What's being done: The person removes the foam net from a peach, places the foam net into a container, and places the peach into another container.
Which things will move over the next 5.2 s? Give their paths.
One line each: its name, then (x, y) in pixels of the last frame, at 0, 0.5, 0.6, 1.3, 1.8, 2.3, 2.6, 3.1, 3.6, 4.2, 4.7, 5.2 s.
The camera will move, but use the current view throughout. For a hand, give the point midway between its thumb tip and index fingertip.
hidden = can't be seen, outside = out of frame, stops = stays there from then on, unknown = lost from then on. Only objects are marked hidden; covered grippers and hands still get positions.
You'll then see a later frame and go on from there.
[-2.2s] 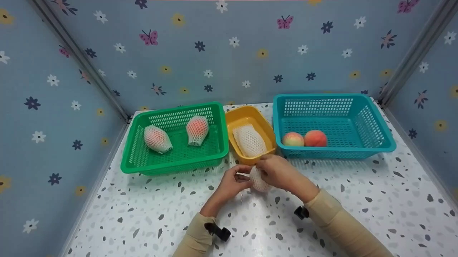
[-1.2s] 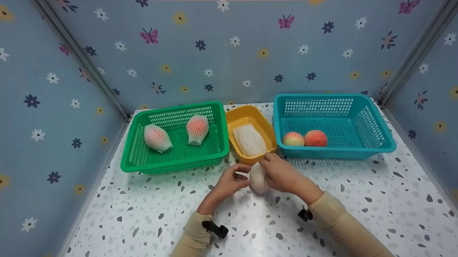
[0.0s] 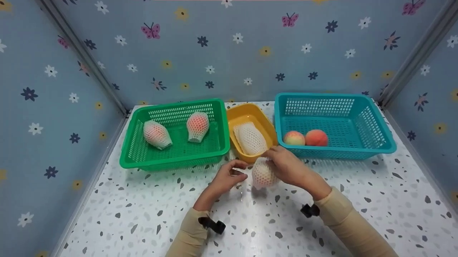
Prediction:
red and yellow peach: (263, 176) (266, 171) (267, 172) (259, 181) (265, 180) (262, 180) (269, 174) (266, 174) (265, 176) (269, 175) (266, 178) (272, 182)
white foam net: (263, 173) (265, 168) (266, 169) (259, 178) (264, 176) (261, 176) (266, 169) (265, 170) (265, 171) (268, 171) (266, 173) (272, 174)
left hand: (242, 167) (241, 166) (240, 166) (254, 172) (248, 172) (243, 174) (242, 174) (242, 176) (243, 174) (243, 176) stops
right hand: (258, 155) (259, 154) (259, 154) (251, 166) (257, 163) (259, 164) (262, 159) (262, 158) (262, 156) (264, 162) (267, 163) (269, 160)

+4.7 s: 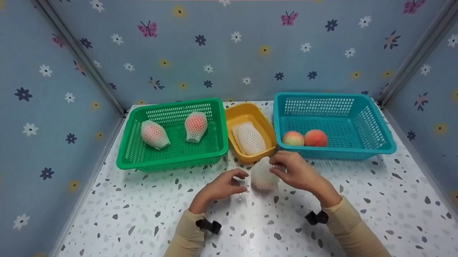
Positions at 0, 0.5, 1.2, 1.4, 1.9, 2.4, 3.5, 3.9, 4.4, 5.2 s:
red and yellow peach: (264, 178) (270, 183) (270, 180) (273, 174) stops
white foam net: (264, 174) (269, 175) (271, 168) (274, 163) (276, 160) (273, 152) (248, 113) (242, 130) (243, 135) (243, 135)
right hand: (265, 164) (268, 161) (269, 156) (271, 154) (277, 152) (280, 148) (250, 115) (243, 129) (240, 139) (237, 140)

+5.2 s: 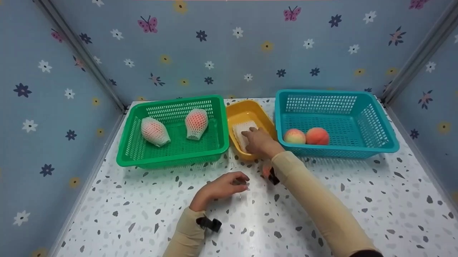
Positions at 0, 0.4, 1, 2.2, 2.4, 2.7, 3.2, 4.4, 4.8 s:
red and yellow peach: (270, 170) (270, 170) (270, 170) (270, 170) (270, 170) (270, 170) (270, 170) (274, 171) (289, 155)
right hand: (238, 137) (238, 139) (239, 139) (239, 132) (240, 133) (257, 146) (267, 163) (261, 167) (278, 151)

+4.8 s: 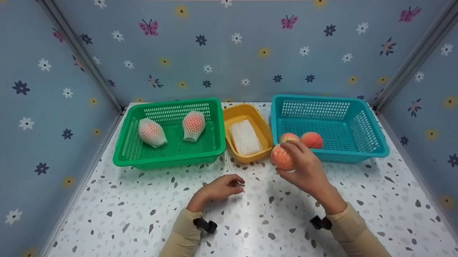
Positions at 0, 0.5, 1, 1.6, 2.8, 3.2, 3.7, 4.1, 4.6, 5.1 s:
red and yellow peach: (284, 156) (298, 116) (290, 111) (289, 117) (287, 123) stops
right hand: (273, 154) (289, 112) (284, 106) (283, 111) (279, 118) (279, 121) (280, 120) (279, 117) (280, 116) (282, 123)

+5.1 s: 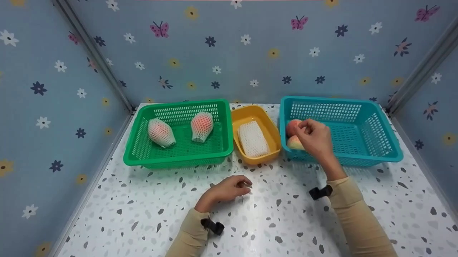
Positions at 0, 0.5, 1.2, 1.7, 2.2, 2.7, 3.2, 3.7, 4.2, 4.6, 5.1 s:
peach wrapped in white foam net: (202, 126) (202, 126) (202, 126) (202, 126) (202, 126) (205, 125) (207, 127) (206, 128) (208, 128) (212, 118) (224, 128)
left hand: (246, 184) (245, 184) (234, 166) (209, 119) (206, 111) (206, 117) (204, 117) (202, 121) (206, 126) (209, 113) (224, 121)
right hand: (291, 125) (285, 139) (287, 152) (278, 173) (277, 183) (271, 194) (265, 194) (265, 193) (270, 193) (272, 203) (275, 205)

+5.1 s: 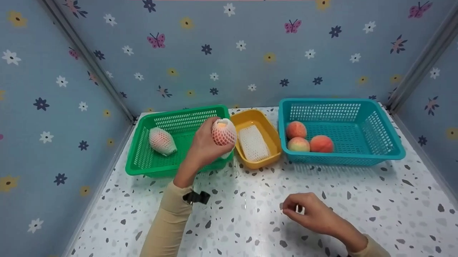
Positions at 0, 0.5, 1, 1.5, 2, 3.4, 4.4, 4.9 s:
peach wrapped in white foam net: (223, 134) (237, 147) (251, 161) (254, 168) (258, 171) (261, 183) (255, 188) (253, 188)
left hand: (222, 128) (237, 142) (251, 153) (252, 160) (258, 166) (259, 166) (247, 174) (228, 177)
right hand: (277, 209) (278, 206) (285, 194) (286, 193) (287, 191) (286, 186) (284, 186) (277, 184)

